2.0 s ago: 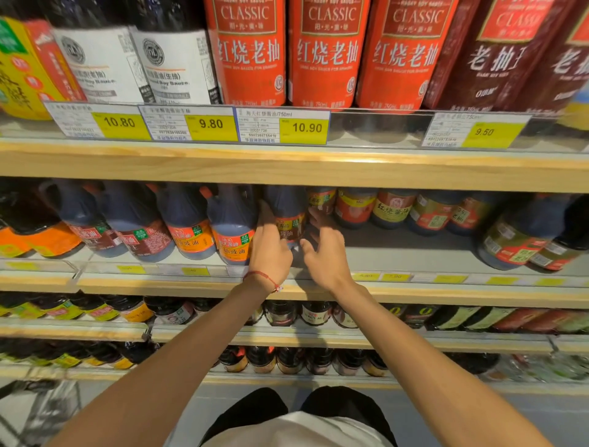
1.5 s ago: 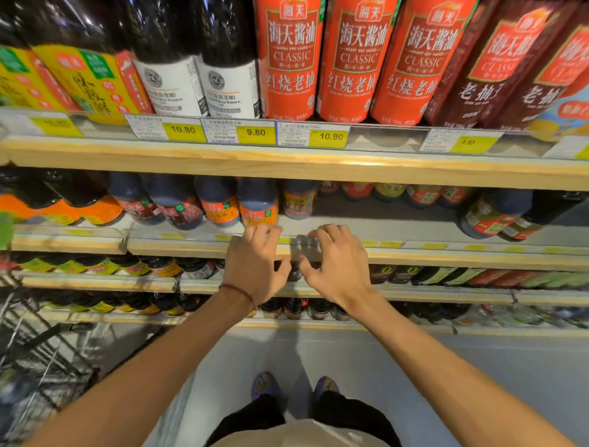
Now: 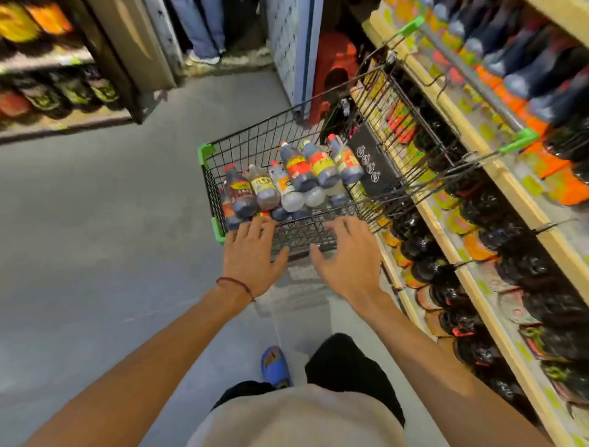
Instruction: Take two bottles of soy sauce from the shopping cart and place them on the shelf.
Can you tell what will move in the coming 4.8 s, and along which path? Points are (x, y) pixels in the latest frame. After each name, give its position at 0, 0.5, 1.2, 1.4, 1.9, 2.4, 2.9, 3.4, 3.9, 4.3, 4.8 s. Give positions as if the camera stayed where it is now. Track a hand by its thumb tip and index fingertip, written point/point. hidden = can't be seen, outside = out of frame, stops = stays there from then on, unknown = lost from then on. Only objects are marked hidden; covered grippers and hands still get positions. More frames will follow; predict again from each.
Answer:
red-capped soy sauce jug with yellow and brown label: (240, 194) (240, 194) (240, 194) (239, 192) (241, 200) (242, 201) (252, 182) (279, 168) (359, 197) (473, 317) outside
soy sauce jug with white neck band and yellow-red label: (297, 168) (297, 168) (297, 168) (295, 166) (294, 170) (287, 179) (301, 170) (338, 176) (409, 248) (541, 406) outside
left hand: (285, 247)/(269, 225) (264, 174)/(251, 167) (253, 181)/(231, 178) (253, 189)/(227, 188) (255, 188)/(227, 195) (255, 187)/(237, 195) (270, 172)/(252, 175) (290, 171)/(277, 158) (372, 211)/(370, 191) (502, 364)/(490, 321) outside
right hand: (315, 245)/(328, 229) (294, 169)/(301, 164) (289, 175)/(299, 159) (285, 178)/(303, 159) (282, 180)/(303, 163) (278, 183)/(295, 170) (291, 173)/(309, 161) (313, 180)/(340, 168) (376, 250)/(424, 249) (505, 409)/outside outside

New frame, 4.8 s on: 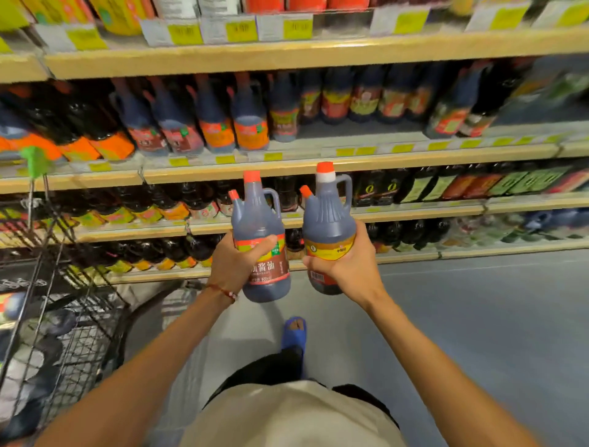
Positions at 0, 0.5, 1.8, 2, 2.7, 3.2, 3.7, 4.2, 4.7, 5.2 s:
red-capped soy sauce jug with yellow and brown label: (260, 240) (305, 172) (323, 112) (323, 108) (316, 111) (319, 116) stops
soy sauce jug with white neck band and yellow-red label: (329, 230) (358, 160) (373, 109) (375, 107) (371, 112) (376, 124) (397, 137) (404, 124) (374, 111) (358, 104)
left hand: (275, 242)/(263, 229) (321, 173)/(305, 163) (339, 124)/(317, 102) (338, 119)/(314, 110) (333, 118)/(310, 118) (321, 141)/(321, 126) (382, 166)/(373, 140) (386, 148)/(379, 113) (354, 124)/(353, 109) (340, 126)/(343, 127)
right hand: (307, 263)/(336, 226) (339, 190)/(366, 161) (348, 128)/(381, 105) (349, 127)/(382, 105) (346, 132)/(376, 110) (353, 147)/(378, 124) (392, 158)/(392, 141) (397, 151)/(403, 124) (365, 131)/(379, 110) (351, 127)/(363, 126)

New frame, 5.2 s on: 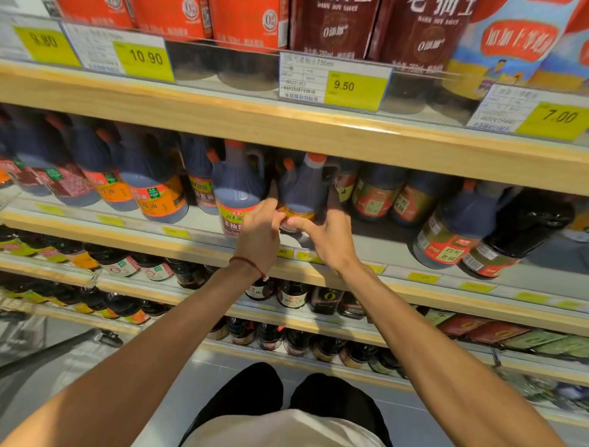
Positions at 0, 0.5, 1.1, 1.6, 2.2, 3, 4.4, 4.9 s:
left hand: (274, 215)/(278, 218) (281, 230)/(276, 203) (243, 297)/(227, 261) outside outside outside outside outside
right hand: (290, 221)/(306, 225) (307, 237)/(315, 225) (272, 294)/(283, 261) outside/(84, 431) outside outside outside outside

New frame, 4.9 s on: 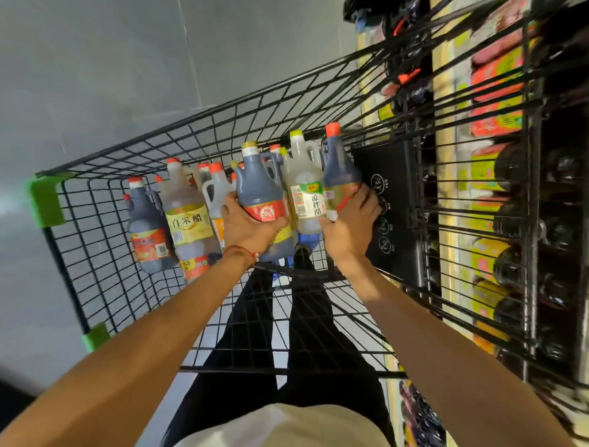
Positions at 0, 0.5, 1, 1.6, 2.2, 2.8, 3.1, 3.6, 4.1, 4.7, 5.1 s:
yellow-capped soy sauce jug with red and yellow label: (263, 203) (260, 204) (258, 205) (256, 218) (265, 326) outside outside outside outside outside outside
red-capped soy sauce jug with olive and orange label: (341, 180) (341, 180) (329, 195) (331, 206) (360, 331) outside outside outside outside outside outside
left hand: (290, 219)/(247, 197) (283, 220)/(246, 197) (282, 222)/(244, 196) (286, 235)/(249, 219) (286, 370)/(274, 322) outside outside outside outside outside outside
right hand: (317, 219)/(367, 189) (320, 213)/(366, 188) (297, 229)/(350, 202) (304, 248)/(342, 211) (308, 372)/(358, 349) outside outside outside outside outside outside

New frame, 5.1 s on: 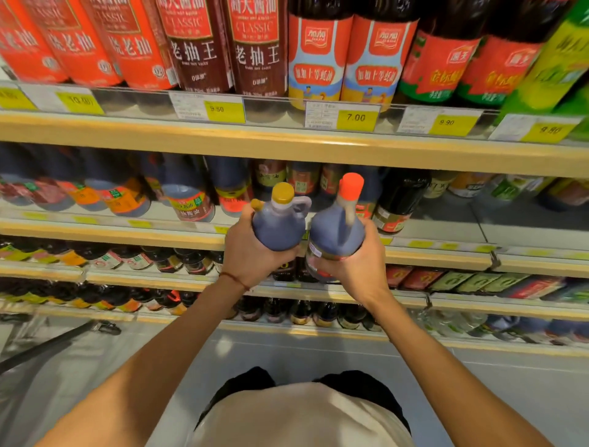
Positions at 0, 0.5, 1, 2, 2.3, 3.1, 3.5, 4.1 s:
yellow-capped soy sauce jug with red and yellow label: (279, 222) (276, 198) (265, 191) stops
red-capped soy sauce jug with olive and orange label: (336, 230) (332, 213) (318, 215) (312, 219) (303, 227) (316, 201) (316, 191) (319, 192)
left hand: (303, 248)/(269, 218) (292, 216)/(266, 189) (282, 210)/(253, 191) (274, 226)/(276, 204) (299, 259)/(298, 224) (306, 218)/(303, 203) (319, 207)/(306, 200) (312, 204)/(302, 208)
right hand: (309, 258)/(344, 224) (300, 233)/(344, 205) (289, 233)/(330, 207) (282, 244)/(323, 208) (287, 265)/(310, 216) (328, 223)/(334, 195) (324, 219)/(336, 189) (330, 227)/(334, 200)

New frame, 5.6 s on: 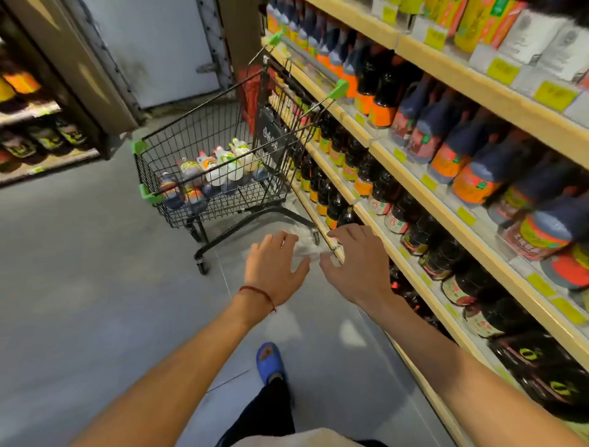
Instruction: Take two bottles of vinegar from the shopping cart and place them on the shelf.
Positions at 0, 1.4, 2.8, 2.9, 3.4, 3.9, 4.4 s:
amber vinegar jug with pale yellow label: (191, 171) (191, 171) (181, 172) (181, 173) (178, 168) (172, 131) (182, 115)
clear white vinegar jug with orange label: (211, 169) (211, 169) (210, 168) (209, 168) (203, 164) (201, 132) (222, 115)
left hand: (308, 257)/(295, 242) (183, 138)/(178, 141) (190, 172)/(176, 178) (190, 172)/(176, 178) (187, 166)/(175, 174) (183, 133)/(174, 132) (187, 115)/(189, 116)
right hand: (325, 254)/(332, 239) (194, 126)/(198, 123) (201, 176)/(217, 167) (201, 176)/(217, 167) (197, 171)/(207, 165) (191, 139)/(203, 132) (201, 129)/(220, 117)

